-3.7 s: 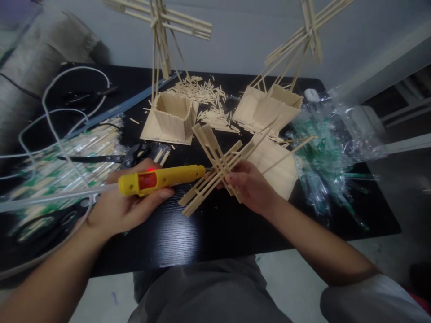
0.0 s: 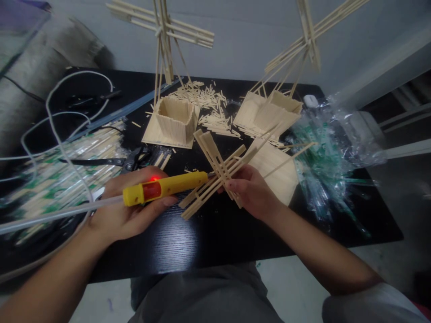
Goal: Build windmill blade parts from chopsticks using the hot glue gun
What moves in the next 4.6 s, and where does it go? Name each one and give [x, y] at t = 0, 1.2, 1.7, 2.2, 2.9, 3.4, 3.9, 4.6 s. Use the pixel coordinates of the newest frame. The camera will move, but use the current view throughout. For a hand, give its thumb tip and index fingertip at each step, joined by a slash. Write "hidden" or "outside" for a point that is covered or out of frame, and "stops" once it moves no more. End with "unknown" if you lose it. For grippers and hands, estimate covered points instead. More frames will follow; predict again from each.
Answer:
yellow hot glue gun: [164, 187] [161, 185] [152, 182] [144, 168] [134, 148] [85, 161] [112, 157] [139, 153]
X-shaped chopstick windmill blade assembly: [220, 174] [220, 175] [218, 173] [218, 172] [216, 182] [212, 191] [213, 178] [205, 197]
left hand: [172, 194]/[168, 194] [168, 193]/[167, 194] [163, 191]/[163, 188] unknown
right hand: [220, 185]/[217, 171] [220, 185]/[216, 171] [218, 182]/[216, 172] [218, 178]/[215, 172] [223, 193]/[214, 186] [212, 213]/[212, 186] [216, 191]/[221, 172] [207, 221]/[206, 193]

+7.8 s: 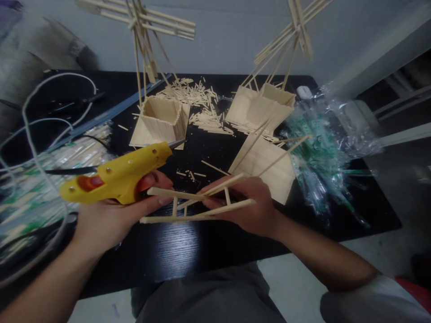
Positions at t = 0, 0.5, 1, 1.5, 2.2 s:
yellow hot glue gun: [123, 176] [139, 179] [118, 167] [135, 188] [159, 219]
X-shaped chopstick windmill blade assembly: [199, 205] [196, 208] [199, 199] [205, 184] [203, 184]
left hand: [170, 194]/[147, 190] [186, 206]/[165, 191] [164, 181]/[151, 177] unknown
right hand: [201, 207]/[200, 197] [197, 208]/[197, 198] [200, 201]/[202, 192] [208, 186]/[210, 178] [208, 190]/[208, 181]

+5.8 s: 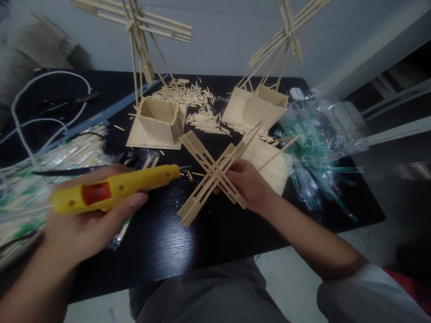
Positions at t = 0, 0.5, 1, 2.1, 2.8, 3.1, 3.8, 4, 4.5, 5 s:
yellow hot glue gun: hidden [155, 201] [151, 205] [150, 202] [149, 203] [149, 203] [147, 196] [149, 197] [98, 168] [136, 162]
X-shaped chopstick windmill blade assembly: [213, 176] [207, 182] [207, 181] [209, 180] [207, 181] [208, 181] [211, 179] [212, 178] [211, 180] [198, 199]
right hand: [211, 175]/[210, 174] [204, 187]/[207, 176] [204, 190]/[208, 176] [206, 187]/[207, 173] [206, 189]/[209, 172] [205, 189]/[208, 173] [212, 179]/[203, 177] [212, 177]/[204, 180] [208, 181]/[207, 185] [197, 207]/[198, 191]

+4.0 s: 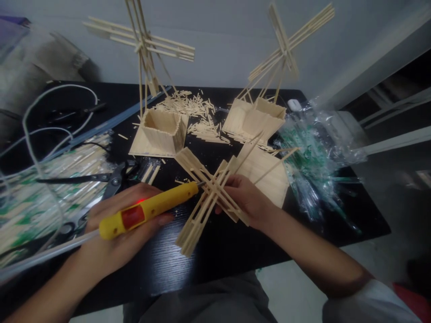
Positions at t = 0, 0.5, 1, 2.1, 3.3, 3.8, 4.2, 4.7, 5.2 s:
yellow hot glue gun: [150, 208] [101, 179] [138, 171] [144, 175] [147, 176] stops
X-shaped chopstick windmill blade assembly: [211, 188] [211, 190] [198, 210] [193, 213] [202, 201] [203, 201] [202, 204] stops
left hand: [169, 211]/[170, 207] [130, 190]/[131, 184] [169, 195]/[165, 184] [177, 205]/[167, 186] [182, 208]/[176, 195] [182, 208]/[174, 196] [179, 204]/[176, 196] [177, 203]/[174, 199] [177, 203]/[172, 199]
right hand: [212, 188]/[204, 190] [208, 192]/[207, 196] [196, 219]/[198, 202] [191, 222]/[193, 207] [198, 203]/[195, 204] [199, 206]/[197, 207] [198, 207]/[194, 207] stops

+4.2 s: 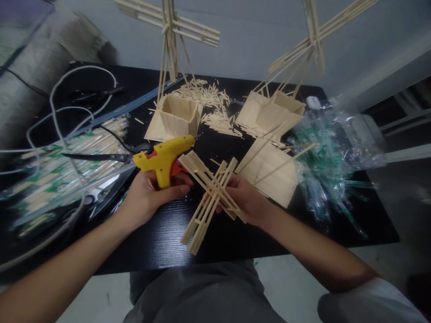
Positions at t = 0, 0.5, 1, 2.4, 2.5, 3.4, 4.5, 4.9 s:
left hand: [192, 188]/[189, 180] [190, 187]/[187, 183] [189, 187]/[184, 183] [190, 187]/[185, 182] [189, 187]/[185, 183] [189, 185]/[183, 182] [190, 188]/[179, 181] [192, 190]/[180, 178]

